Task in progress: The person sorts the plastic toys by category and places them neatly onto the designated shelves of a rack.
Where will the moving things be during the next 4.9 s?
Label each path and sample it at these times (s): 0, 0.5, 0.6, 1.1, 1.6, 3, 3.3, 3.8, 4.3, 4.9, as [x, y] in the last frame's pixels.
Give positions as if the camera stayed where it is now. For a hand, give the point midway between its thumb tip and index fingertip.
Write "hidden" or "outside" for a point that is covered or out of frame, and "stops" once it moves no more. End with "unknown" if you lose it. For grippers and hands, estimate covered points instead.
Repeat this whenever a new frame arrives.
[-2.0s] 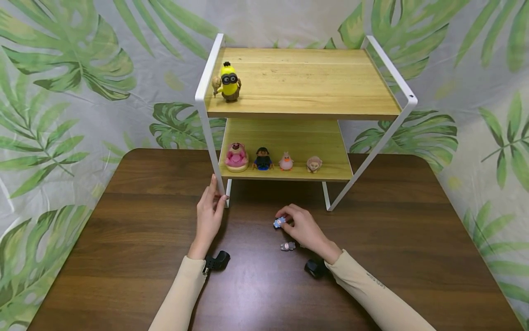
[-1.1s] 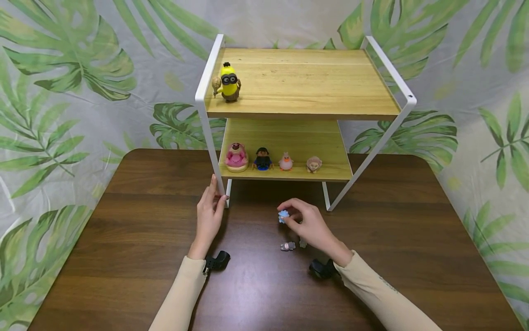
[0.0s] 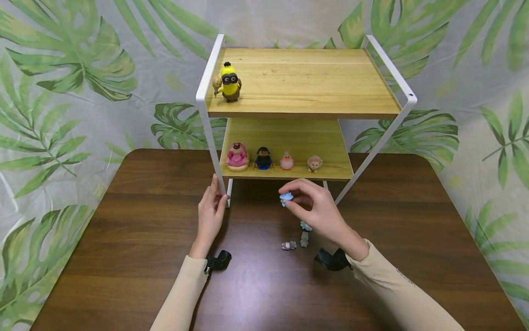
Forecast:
small blue-hatted figurine: [286, 199] [287, 186] [288, 183] [287, 170] [285, 159] [282, 122] [280, 111] [275, 99] [270, 91] [266, 87]
right hand: [285, 198] [289, 186] [290, 182] [288, 171] [286, 160] [283, 123] [281, 112] [274, 101] [270, 90] [264, 86]

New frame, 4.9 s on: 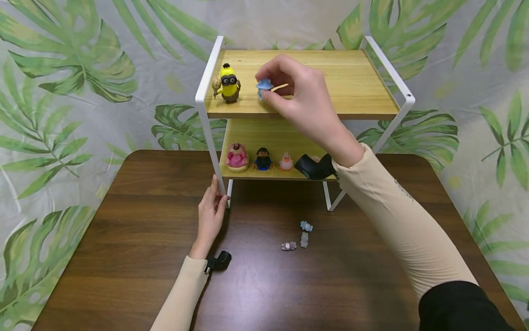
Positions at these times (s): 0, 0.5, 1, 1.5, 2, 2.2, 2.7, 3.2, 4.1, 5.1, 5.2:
right hand: [263, 87] [264, 89] [275, 86] [294, 94] [309, 114] [313, 125] [312, 155] [309, 175] [310, 202] [310, 219] [310, 221]

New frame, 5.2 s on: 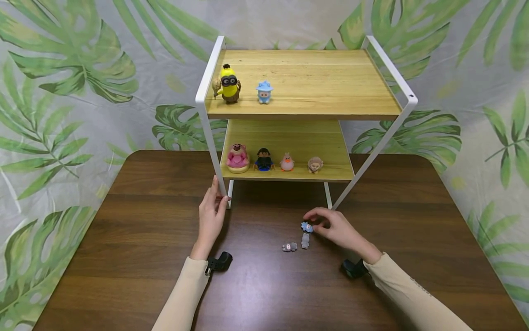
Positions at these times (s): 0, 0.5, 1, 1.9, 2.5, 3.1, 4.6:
small blue-hatted figurine: [307, 227] [307, 228] [308, 228] [310, 222] [308, 217] [310, 208] [309, 182]
right hand: [311, 222] [309, 225] [308, 227] [310, 221] [308, 215] [311, 207] [315, 182]

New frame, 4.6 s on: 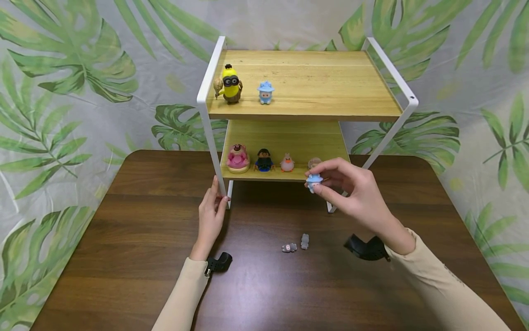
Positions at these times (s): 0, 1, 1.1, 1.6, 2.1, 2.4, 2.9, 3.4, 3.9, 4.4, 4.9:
small blue-hatted figurine: [313, 182] [318, 153] [318, 150] [318, 135] [316, 120] [314, 110] [312, 97] [306, 92] [301, 90] stops
right hand: [315, 183] [322, 153] [321, 150] [321, 135] [320, 120] [318, 110] [315, 97] [308, 91] [301, 89] [304, 89] [321, 90]

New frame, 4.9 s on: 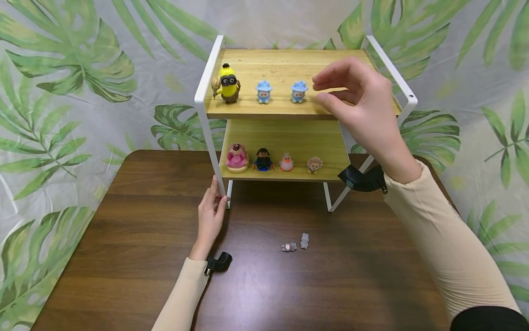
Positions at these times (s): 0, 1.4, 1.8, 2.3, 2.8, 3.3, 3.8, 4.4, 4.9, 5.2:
right hand: [319, 89] [337, 147] [331, 163] [328, 184] [328, 198] [321, 213] [313, 226] [307, 236] stops

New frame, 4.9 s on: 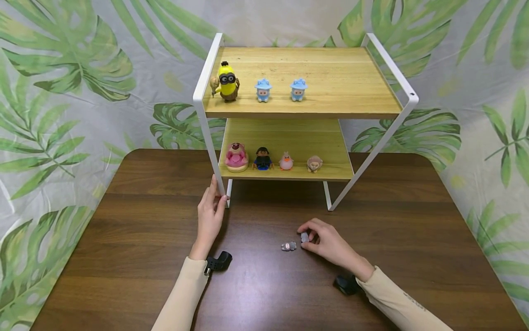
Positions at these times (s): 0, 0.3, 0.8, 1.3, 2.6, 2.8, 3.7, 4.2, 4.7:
small gray animal figurine: [304, 238] [304, 238] [305, 236] [306, 230] [313, 215] [314, 213] [319, 201] [323, 189] [331, 173]
right hand: [303, 237] [306, 236] [309, 232] [308, 225] [312, 213] [313, 212] [319, 201] [324, 189] [332, 173]

